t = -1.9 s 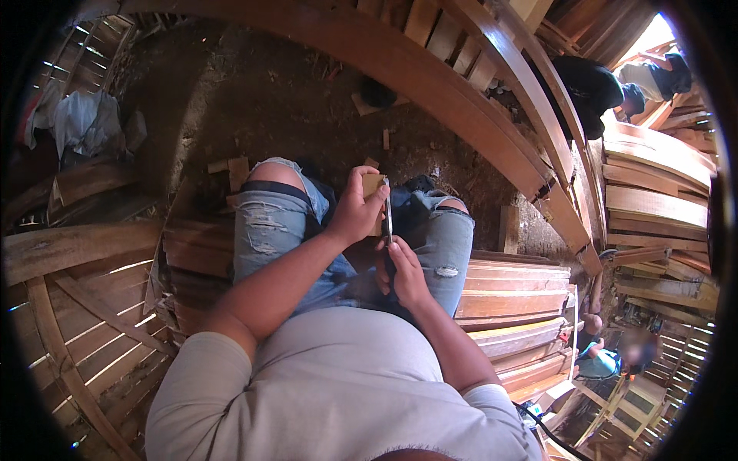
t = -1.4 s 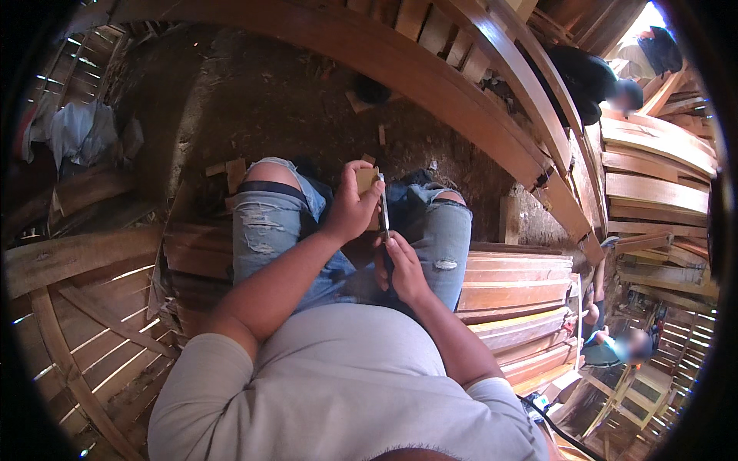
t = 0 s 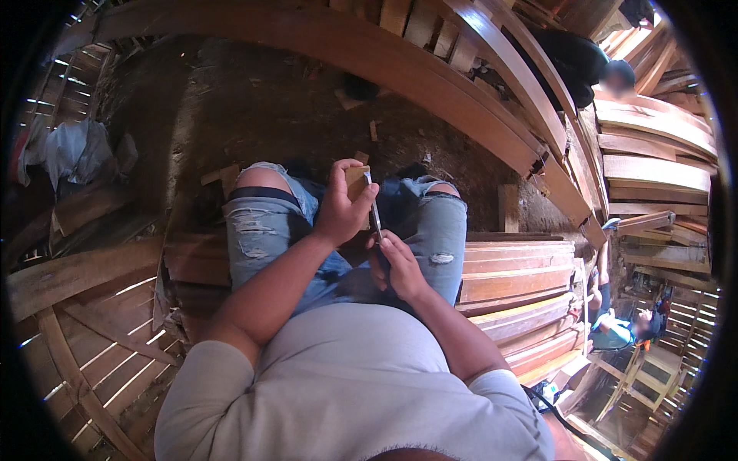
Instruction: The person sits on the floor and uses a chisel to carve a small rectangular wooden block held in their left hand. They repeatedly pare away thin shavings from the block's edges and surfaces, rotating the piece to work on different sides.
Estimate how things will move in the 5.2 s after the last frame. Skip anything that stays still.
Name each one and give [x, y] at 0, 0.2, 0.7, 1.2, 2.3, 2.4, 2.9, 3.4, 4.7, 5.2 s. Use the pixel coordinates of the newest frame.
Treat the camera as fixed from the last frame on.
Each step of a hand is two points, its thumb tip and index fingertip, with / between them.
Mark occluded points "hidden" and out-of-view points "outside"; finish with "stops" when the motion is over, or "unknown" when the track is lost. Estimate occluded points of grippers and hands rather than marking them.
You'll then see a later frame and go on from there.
small rectangular wooden block: [359, 191] [354, 192] [336, 206] [339, 206] [351, 190] [354, 194] [354, 190] [347, 196] [358, 194] [372, 201]
blue-handled chisel: [377, 228] [375, 228] [362, 231] [359, 226] [375, 226] [375, 225] [377, 224] [368, 223] [382, 226] [414, 210]
left hand: [374, 187]/[360, 167] [371, 185]/[356, 166] [349, 176]/[341, 166] [349, 182]/[342, 174] [370, 180]/[354, 168] [372, 182]/[358, 173] [372, 180]/[356, 166] [359, 177]/[347, 168] [356, 167]/[363, 161] [369, 182]/[358, 170]
right hand: [386, 238]/[369, 246] [382, 238]/[366, 246] [366, 234]/[354, 245] [366, 236]/[352, 243] [382, 233]/[368, 244] [381, 233]/[367, 245] [383, 232]/[369, 243] [371, 231]/[361, 243] [390, 231]/[375, 240] [378, 228]/[395, 219]

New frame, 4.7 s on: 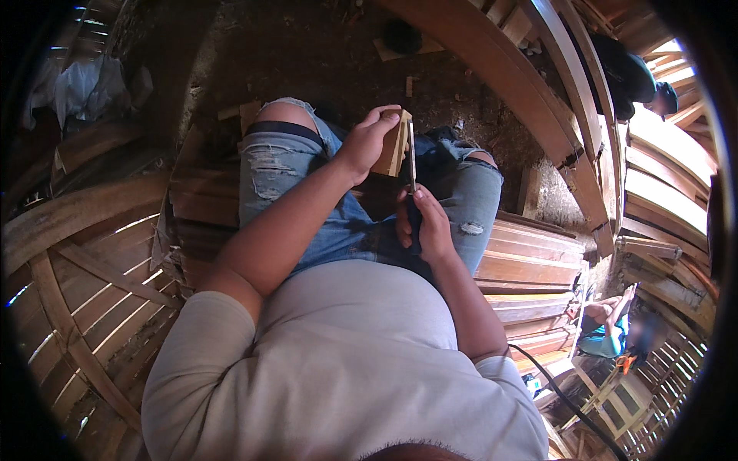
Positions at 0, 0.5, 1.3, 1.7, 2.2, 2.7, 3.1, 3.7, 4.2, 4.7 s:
small rectangular wooden block: [391, 144] [406, 155] [390, 153] [385, 140] stops
blue-handled chisel: [413, 183] [449, 173] [447, 161] [407, 185] [405, 184] [403, 185] stops
left hand: [395, 115]/[402, 110] [407, 133]/[395, 119] [384, 154]/[395, 138] [390, 147]/[388, 107] [395, 139]/[386, 103] [392, 138]/[386, 110] [393, 138]/[384, 109] [393, 140]/[384, 114] [402, 143]/[384, 109] [405, 151]/[384, 113]
right hand: [421, 190]/[402, 197] [409, 185]/[426, 180] [443, 167]/[431, 171] [409, 195]/[395, 205] [410, 194]/[394, 203] [408, 193]/[392, 205] [406, 192]/[391, 202] [405, 192]/[389, 203] [413, 190]/[396, 203] [402, 191]/[389, 204]

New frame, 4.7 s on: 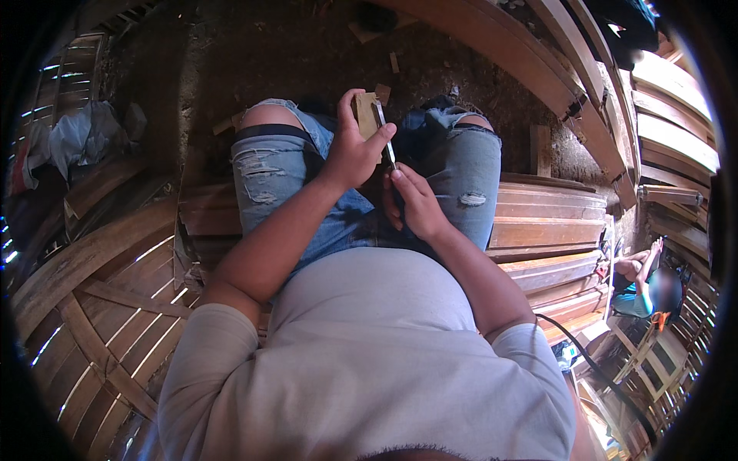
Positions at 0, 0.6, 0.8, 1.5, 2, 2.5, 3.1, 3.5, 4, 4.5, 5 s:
small rectangular wooden block: [367, 123] [362, 121] [362, 120] [359, 117] [364, 121] [367, 122] [337, 120] [329, 121] [322, 123] [363, 137] [406, 125]
blue-handled chisel: [392, 161] [393, 160] [398, 161] [394, 157] [392, 160] [392, 158] [377, 156] [364, 151] [383, 142] [405, 139] [456, 124]
left hand: [392, 128]/[364, 95] [391, 127]/[358, 92] [393, 126]/[359, 90] [382, 117]/[356, 88] [381, 118]/[363, 92] [380, 117]/[362, 91] [345, 108]/[338, 90] [335, 103]/[333, 91] [327, 109]/[334, 105] [362, 131]/[359, 109] [344, 111]/[348, 105]
right hand: [396, 170]/[386, 186] [400, 166]/[390, 185] [412, 163]/[401, 185] [397, 167]/[387, 181] [397, 169]/[386, 185] [396, 167]/[386, 182] [378, 160]/[368, 177] [363, 153]/[355, 163] [371, 152]/[368, 149] [374, 160]/[388, 149] [424, 147]/[436, 130]

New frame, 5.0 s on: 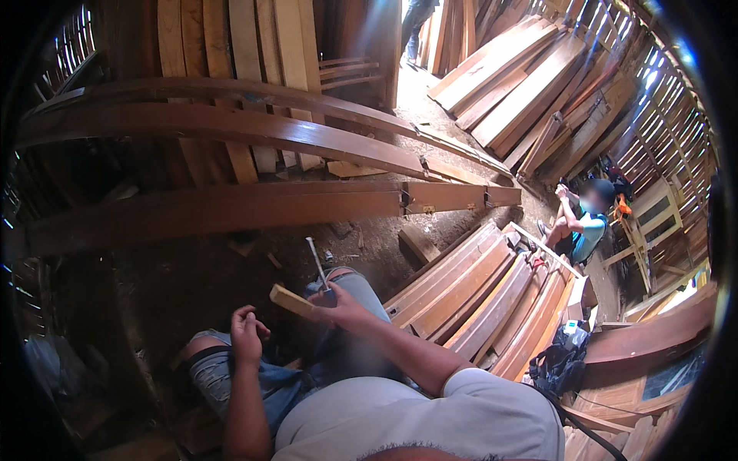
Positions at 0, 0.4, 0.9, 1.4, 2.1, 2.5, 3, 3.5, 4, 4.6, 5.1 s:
small rectangular wooden block: [294, 303] [296, 299] [295, 301] [304, 250] hidden hidden hidden hidden hidden hidden hidden
blue-handled chisel: [324, 282] [327, 282] [325, 283] [362, 265] hidden hidden hidden hidden hidden hidden hidden
left hand: [253, 314]/[254, 309] [177, 348]/[152, 336] [181, 403]/[197, 386] [224, 343]/[229, 328] [507, 342]/[541, 381] [468, 306]/[508, 339] [355, 191]/[412, 193] [421, 265]/[464, 305] [444, 263]/[491, 305] [509, 338]/[531, 359] [489, 309]/[514, 337]
right hand: [312, 310]/[316, 295] [313, 306]/[319, 295] [314, 308]/[318, 297] [334, 252]/[326, 235] [357, 266]/[354, 259] [367, 232]/[365, 227] [377, 219]/[375, 215] [394, 217]/[392, 213] [407, 215]/[404, 212] [402, 197]/[399, 196] unknown

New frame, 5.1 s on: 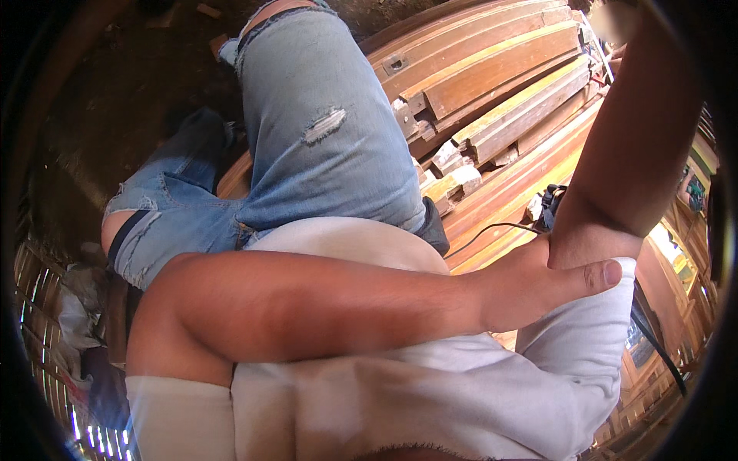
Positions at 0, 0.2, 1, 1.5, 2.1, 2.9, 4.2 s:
small rectangular wooden block: hidden hidden [102, 161] [155, 215] [164, 219] [172, 203] [155, 147]
blue-handled chisel: hidden hidden [148, 71] [148, 156] [144, 157] [164, 110] [199, 178]
left hand: [620, 281]/[595, 262] [617, 281]/[583, 249] [91, 209]/[108, 186] [118, 235]/[132, 210] [137, 231]/[153, 199] [160, 219]/[166, 168] [145, 132]/[133, 118]

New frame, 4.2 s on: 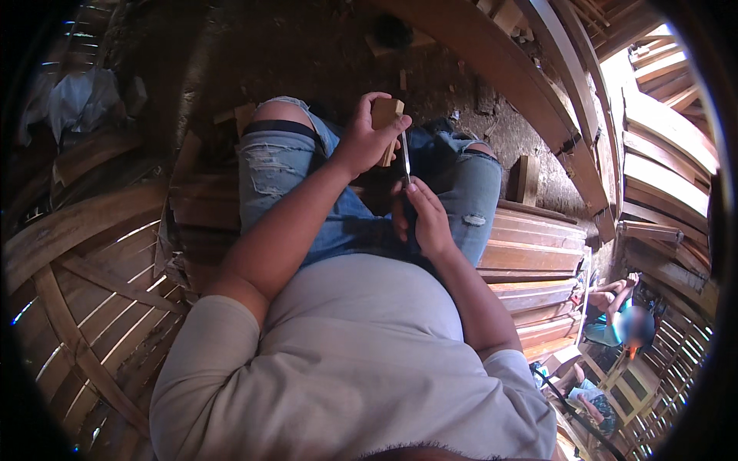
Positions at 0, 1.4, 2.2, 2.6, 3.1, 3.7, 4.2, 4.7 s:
blue-handled chisel: [408, 176] [406, 178] [403, 177] [401, 175] [402, 170] [401, 172] [406, 172] [422, 170]
left hand: [407, 121]/[390, 100] [402, 127]/[383, 104] [400, 128]/[384, 108] [403, 128]/[384, 110] [402, 126]/[384, 106] [405, 130]/[386, 108] [413, 130]/[392, 110] [384, 104]/[376, 97]
right hand: [412, 184]/[395, 193] [413, 181]/[396, 191] [409, 183]/[396, 196] [405, 182]/[391, 199] [407, 175]/[392, 199] [405, 177]/[392, 201] [410, 175]/[394, 204] [428, 170]/[411, 195]

